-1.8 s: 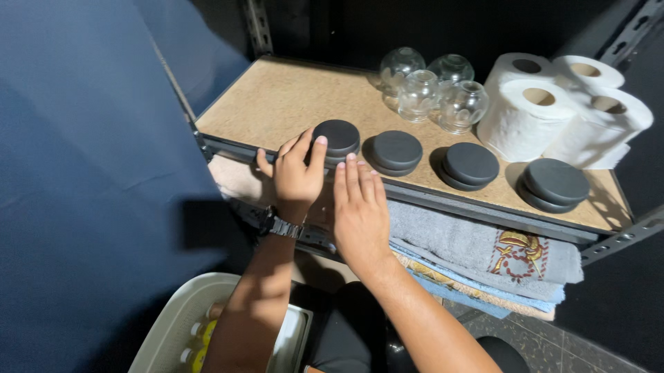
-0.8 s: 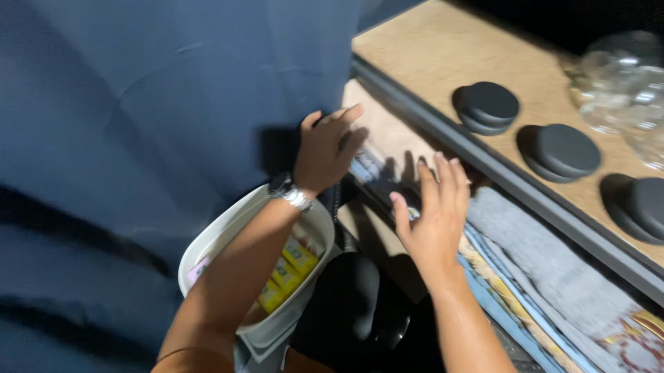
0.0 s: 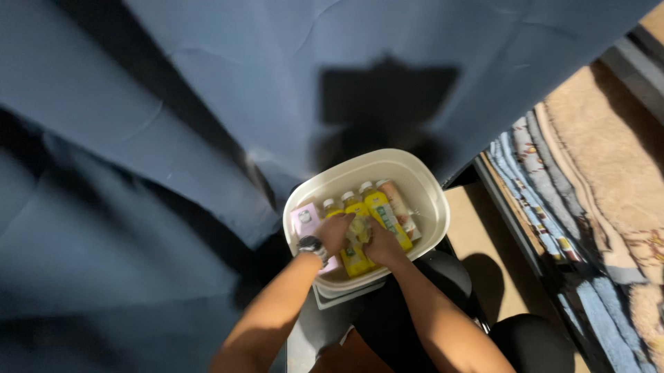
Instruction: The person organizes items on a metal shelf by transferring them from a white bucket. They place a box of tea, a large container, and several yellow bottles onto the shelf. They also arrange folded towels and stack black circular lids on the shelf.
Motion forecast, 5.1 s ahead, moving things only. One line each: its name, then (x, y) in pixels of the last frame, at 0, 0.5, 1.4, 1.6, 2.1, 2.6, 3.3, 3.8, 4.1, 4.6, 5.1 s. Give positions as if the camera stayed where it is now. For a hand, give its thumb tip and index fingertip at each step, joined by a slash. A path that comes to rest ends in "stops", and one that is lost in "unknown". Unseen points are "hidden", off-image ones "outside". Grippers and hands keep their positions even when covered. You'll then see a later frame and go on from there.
round clear glass cup: (359, 229) (432, 206) hidden outside outside outside outside outside outside outside outside
purple tea box: (309, 228) (309, 228) hidden hidden hidden hidden hidden hidden hidden hidden (326, 260)
left hand: (347, 241)/(354, 212) (416, 191)/(415, 188) outside outside outside outside outside outside outside outside (335, 223)/(328, 206)
right hand: (364, 242)/(369, 215) (458, 209)/(449, 187) unknown

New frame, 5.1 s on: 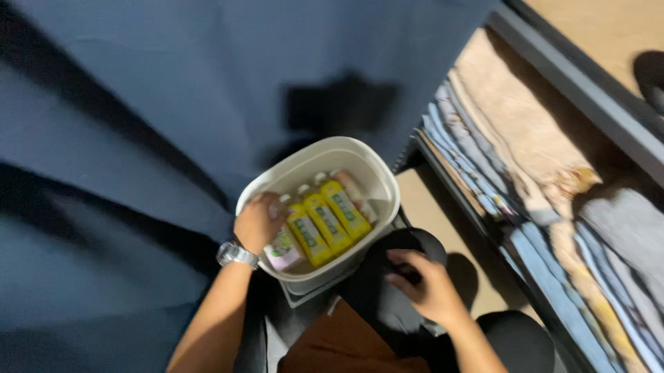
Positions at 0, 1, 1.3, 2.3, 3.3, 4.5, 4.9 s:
purple tea box: (278, 245) (268, 236) (267, 236) (280, 243) (587, 139) outside outside
left hand: (288, 212)/(279, 197) (270, 253)/(269, 242) (265, 255)/(257, 239) (264, 258)/(241, 244) (511, 160)/(490, 75) outside outside
right hand: (388, 279)/(388, 255) (276, 271)/(287, 233) (268, 263)/(279, 225) (270, 315)/(266, 292) (568, 254)/(662, 174) outside outside

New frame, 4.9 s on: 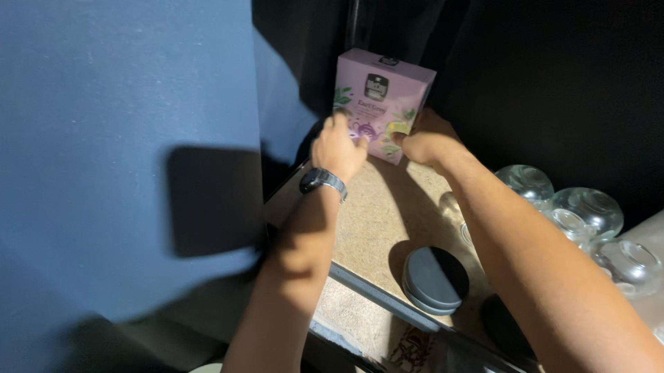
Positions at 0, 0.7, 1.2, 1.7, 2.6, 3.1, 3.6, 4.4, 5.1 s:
purple tea box: (380, 106) (362, 110) stops
peach talc container with white cap: outside outside outside outside outside outside outside (424, 132) (449, 128)
left hand: (363, 140)/(345, 120) (393, 195)/(397, 144) outside outside outside outside outside (379, 202)/(365, 157) (403, 163)/(397, 165)
right hand: (387, 138)/(405, 131) (399, 219)/(387, 170) outside outside outside outside outside (439, 198)/(439, 183) (466, 123)/(480, 108)

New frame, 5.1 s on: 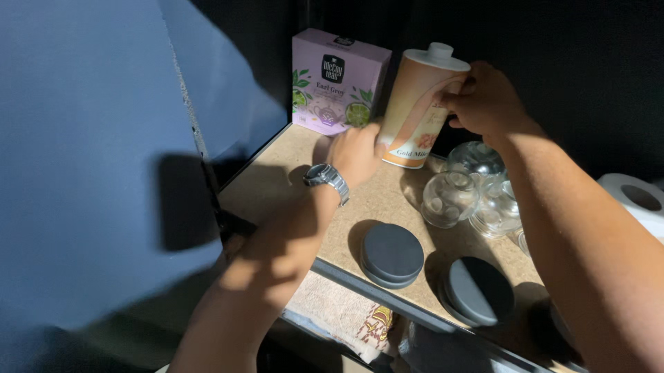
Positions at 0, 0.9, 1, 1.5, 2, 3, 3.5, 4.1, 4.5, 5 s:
peach talc container with white cap: (423, 108) (413, 101) (410, 94) stops
yellow bottle with white cap: outside outside outside outside outside outside outside (304, 297) (317, 128) (299, 101)
left hand: (380, 142)/(373, 145) (388, 166)/(384, 149) (377, 189)/(376, 167) outside outside outside outside outside (288, 200)/(275, 168) (281, 181)/(257, 151)
right hand: (438, 98)/(450, 82) (442, 104)/(475, 57) (441, 126)/(457, 73) outside/(288, 357) outside outside outside outside (290, 192)/(327, 159) (271, 148)/(302, 121)

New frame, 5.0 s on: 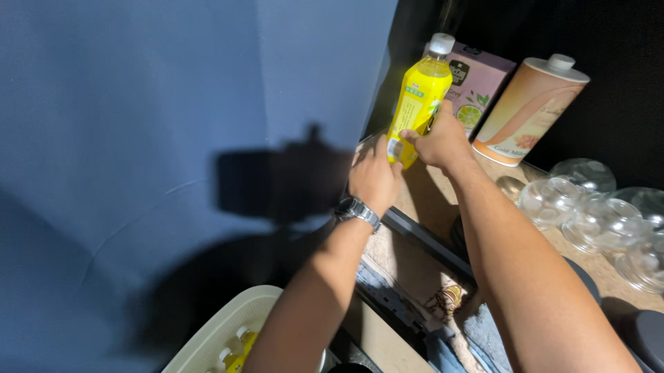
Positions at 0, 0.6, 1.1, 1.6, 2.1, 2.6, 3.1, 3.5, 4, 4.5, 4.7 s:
yellow bottle with white cap: (418, 104) (414, 93) (400, 113) (400, 113) (400, 113) (400, 113) (400, 113) (400, 113) (400, 113) (400, 113) (419, 92)
yellow bottle with white cap: outside outside outside outside outside outside outside (323, 325) (489, 124) (465, 115) (457, 110)
left hand: (398, 163)/(384, 136) (401, 165)/(390, 148) (390, 162)/(387, 160) (257, 366)/(252, 355) outside outside outside outside/(291, 342) (453, 180)/(448, 134) (401, 106)/(390, 94) (399, 98)/(403, 104)
right hand: (401, 134)/(431, 118) (398, 127)/(428, 105) (379, 164)/(402, 140) outside outside outside outside outside/(324, 338) (450, 176)/(465, 135) (436, 137)/(462, 121) (430, 138)/(456, 117)

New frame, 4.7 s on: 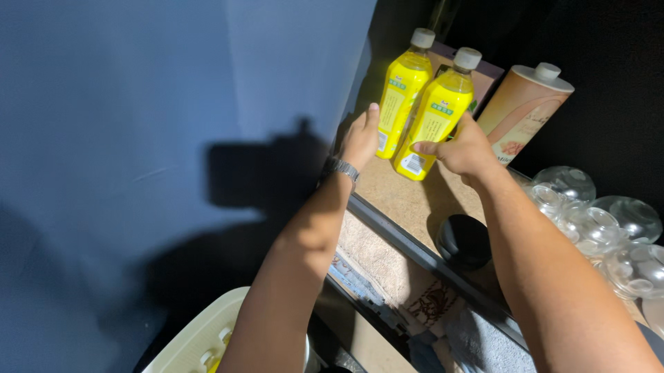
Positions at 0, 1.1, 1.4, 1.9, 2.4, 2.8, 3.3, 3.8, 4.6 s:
yellow bottle with white cap: (400, 95) (395, 89) (402, 84) (387, 107) stops
yellow bottle with white cap: outside outside outside outside outside outside outside (271, 353) (509, 127)
left hand: (378, 102)/(383, 108) (390, 114)/(373, 111) (387, 109)/(363, 98) (299, 293)/(293, 258) outside outside (259, 372)/outside outside (465, 185)/(466, 133)
right hand: (408, 144)/(434, 124) (400, 137)/(425, 117) (422, 145)/(449, 129) (367, 323)/(377, 326) outside outside outside/(255, 365) outside/(277, 338) (484, 140)/(515, 119)

